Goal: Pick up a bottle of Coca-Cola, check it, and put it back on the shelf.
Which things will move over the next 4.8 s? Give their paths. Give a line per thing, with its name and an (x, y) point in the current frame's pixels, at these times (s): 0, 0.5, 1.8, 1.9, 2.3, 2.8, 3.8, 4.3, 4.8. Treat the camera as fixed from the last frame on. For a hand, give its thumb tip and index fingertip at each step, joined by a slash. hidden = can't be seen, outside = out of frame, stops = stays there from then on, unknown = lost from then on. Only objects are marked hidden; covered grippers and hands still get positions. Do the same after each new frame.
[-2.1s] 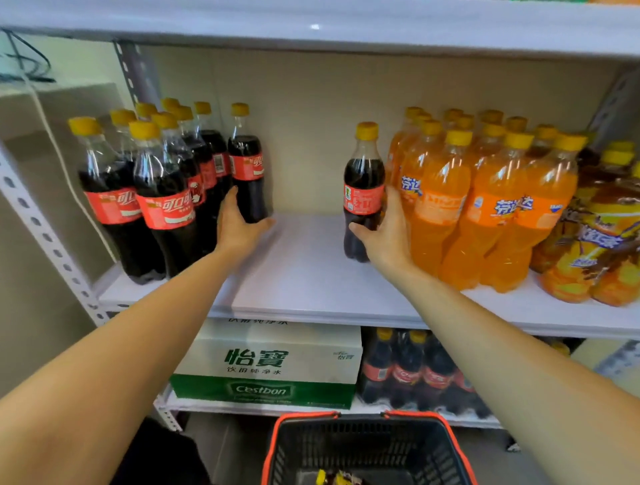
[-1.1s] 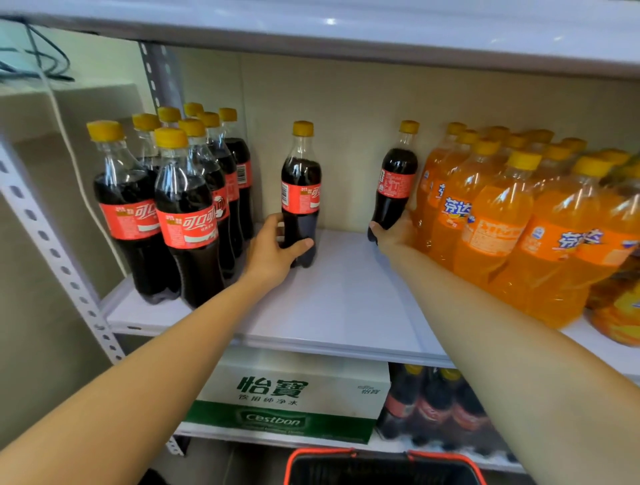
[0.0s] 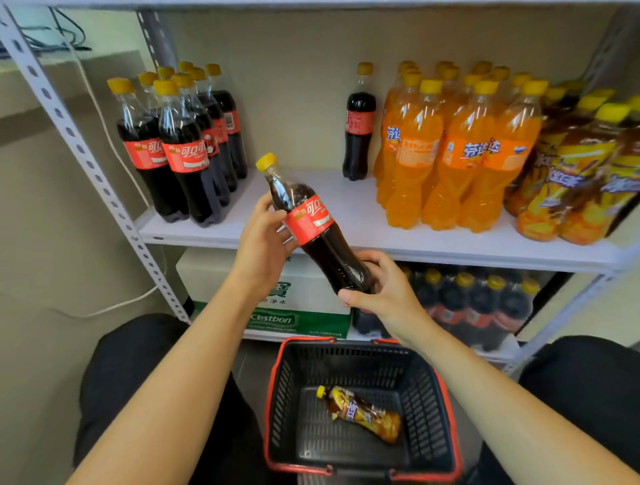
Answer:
Coca-Cola bottle with yellow cap: (315, 226) (318, 242) (323, 244) (326, 247) (355, 272) (363, 276) (399, 237) (404, 236) (390, 201)
left hand: (290, 216)/(295, 197) (284, 218)/(282, 206) (306, 234)/(298, 215) (315, 239)/(303, 216) (359, 274)/(346, 232) (335, 245)/(335, 216) (383, 327)/(371, 249) (378, 320)/(373, 255) (351, 264)/(350, 238)
right hand: (338, 295)/(352, 259) (369, 287)/(370, 258) (381, 270)/(369, 260) (375, 277)/(367, 267) (346, 301)/(362, 258) (361, 303)/(368, 260) (395, 253)/(397, 237) (410, 241)/(399, 238) (381, 222)/(397, 198)

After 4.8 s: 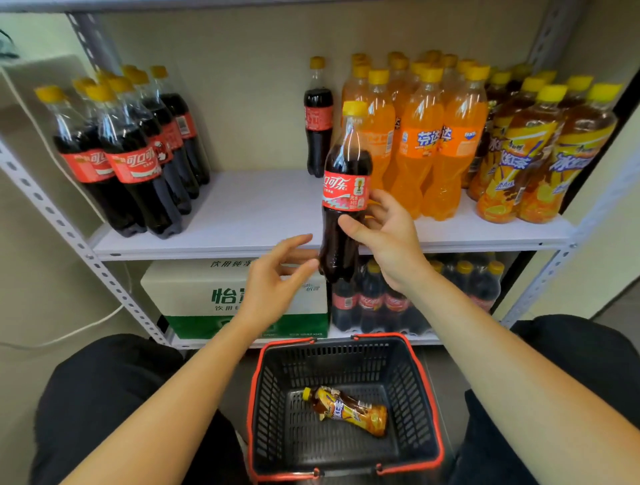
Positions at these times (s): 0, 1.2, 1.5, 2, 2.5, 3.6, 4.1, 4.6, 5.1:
Coca-Cola bottle with yellow cap: (346, 195) (312, 135) (317, 129) stops
Coca-Cola bottle with yellow cap: (136, 165) (134, 164) (161, 160) (199, 158) (251, 164) (321, 228) (315, 224) (313, 222) (312, 232)
left hand: (315, 261)/(313, 236) (173, 201)/(138, 187) (193, 204)/(172, 187) (230, 202)/(210, 179) (288, 212)/(271, 186) (288, 217)/(287, 190) (291, 215)/(272, 188) (300, 221)/(275, 184) (313, 233)/(293, 190)
right hand: (340, 217)/(355, 192) (305, 190)/(321, 172) (307, 182)/(327, 165) (302, 192)/(320, 167) (282, 246)/(294, 206) (366, 276)/(369, 252) (369, 263)/(371, 240) (361, 271)/(368, 240) (351, 274)/(361, 236)

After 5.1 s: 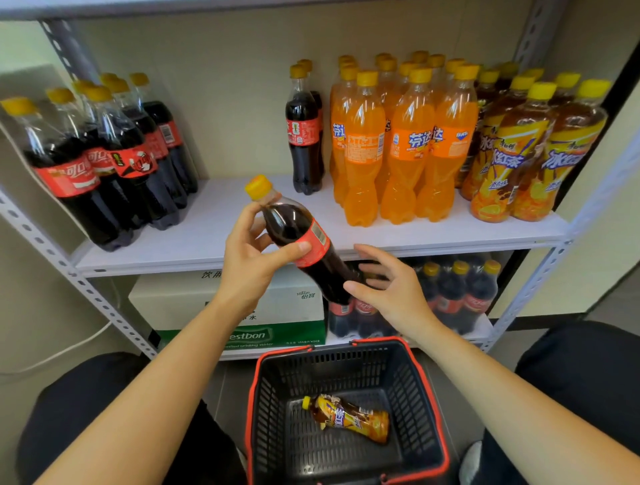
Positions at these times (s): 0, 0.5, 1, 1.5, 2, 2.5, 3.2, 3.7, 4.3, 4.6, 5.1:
Coca-Cola bottle with yellow cap: (305, 243) (333, 273) (329, 288) (331, 277) (341, 254) (312, 234) (270, 218) (273, 208) (281, 168) (293, 154) (297, 144)
left hand: (306, 242)/(283, 198) (312, 228)/(312, 207) (306, 240)/(310, 218) (299, 235)/(295, 209) (339, 296)/(325, 242) (322, 268)/(304, 227) (293, 242)/(270, 216) (296, 243)/(266, 206) (245, 195)/(239, 169) (162, 203)/(132, 186) (170, 200)/(123, 182)
right hand: (347, 282)/(356, 242) (324, 303)/(342, 260) (326, 313)/(337, 268) (334, 305)/(341, 257) (343, 269)/(354, 245) (350, 261)/(346, 239) (374, 242)/(327, 267) (356, 257)/(344, 252) (282, 230)/(296, 194) (288, 205)/(307, 178) (286, 192)/(308, 177)

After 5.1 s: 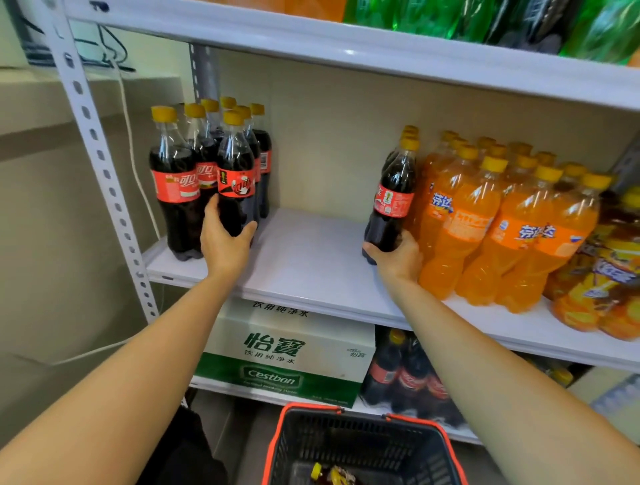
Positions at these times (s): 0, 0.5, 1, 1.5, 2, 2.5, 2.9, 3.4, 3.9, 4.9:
Coca-Cola bottle with cartoon label: (236, 183) (261, 192) (354, 232) (396, 331) (413, 335) (418, 350) (423, 347) (430, 369) (427, 386) (484, 348)
left hand: (252, 224)/(214, 196) (272, 236)/(248, 204) (370, 291)/(347, 245) (392, 319)/(378, 278) (401, 330)/(393, 269) (424, 341)/(399, 289) (417, 341)/(410, 284) (420, 324)/(414, 278) (412, 337)/(415, 320) (436, 433)/(444, 352)
right hand: (364, 244)/(387, 233) (348, 275)/(365, 250) (354, 323)/(378, 280) (404, 409)/(403, 355) (412, 389)/(429, 352) (403, 380)/(430, 330) (417, 374)/(422, 326) (412, 391)/(422, 338) (399, 402)/(413, 341) (476, 348)/(460, 329)

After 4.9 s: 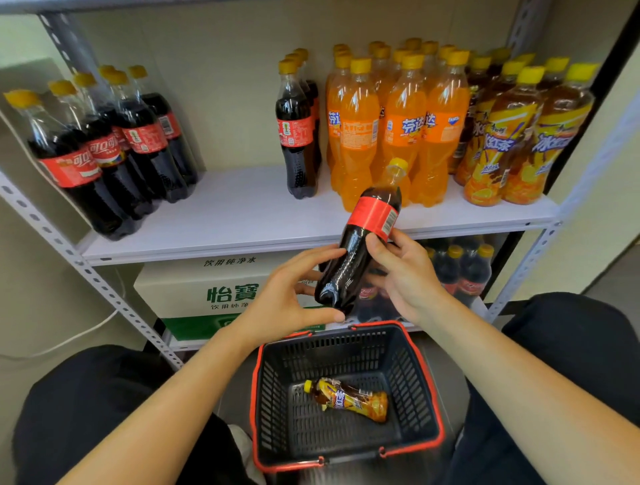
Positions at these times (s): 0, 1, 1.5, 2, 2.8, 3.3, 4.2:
Coca-Cola bottle with cartoon label: (363, 235) (366, 222) (351, 203) (283, 150) (295, 145) stops
Coca-Cola bottle with yellow cap: (146, 138) (146, 138) (146, 138) (146, 138) (155, 139) (214, 166) (295, 217)
left hand: (343, 314)/(342, 250) (339, 295)/(336, 239) (309, 267)/(311, 249) (191, 199)/(190, 193) (183, 174)/(150, 168) (243, 212)/(218, 195) (272, 206)/(277, 188)
right hand: (368, 239)/(363, 230) (371, 239)/(378, 214) (340, 235)/(359, 196) (277, 184)/(299, 134) (287, 182)/(303, 143) (282, 239)/(296, 196) (339, 268)/(334, 244)

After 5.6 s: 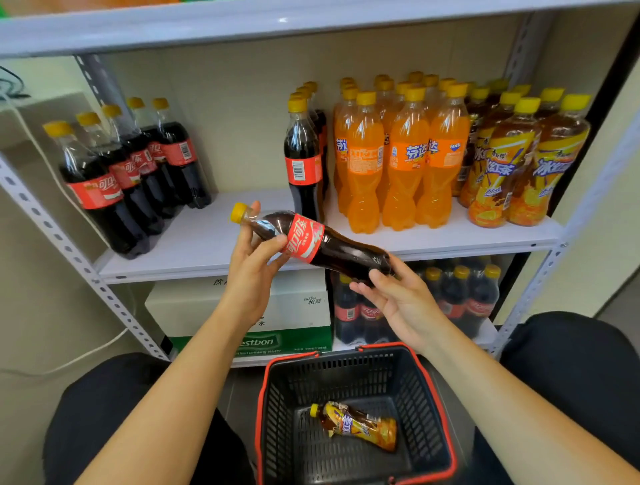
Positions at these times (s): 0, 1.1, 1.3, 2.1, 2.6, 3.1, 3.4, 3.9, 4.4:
Coca-Cola bottle with yellow cap: (313, 243) (294, 245) (295, 241) (341, 294) (343, 298) (334, 298) (361, 273) (386, 246) (388, 245)
left hand: (283, 237)/(263, 205) (282, 235)/(268, 212) (279, 238)/(272, 210) (325, 264)/(323, 232) (312, 254)/(321, 251) (312, 258)/(312, 234) (342, 305)/(348, 261) (353, 314)/(349, 258) (350, 300)/(349, 249)
right hand: (370, 273)/(366, 250) (353, 284)/(349, 261) (354, 284)/(345, 268) (338, 323)/(345, 272) (339, 326)/(345, 275) (332, 327)/(340, 275) (352, 296)/(361, 264) (380, 273)/(386, 247) (395, 252)/(388, 242)

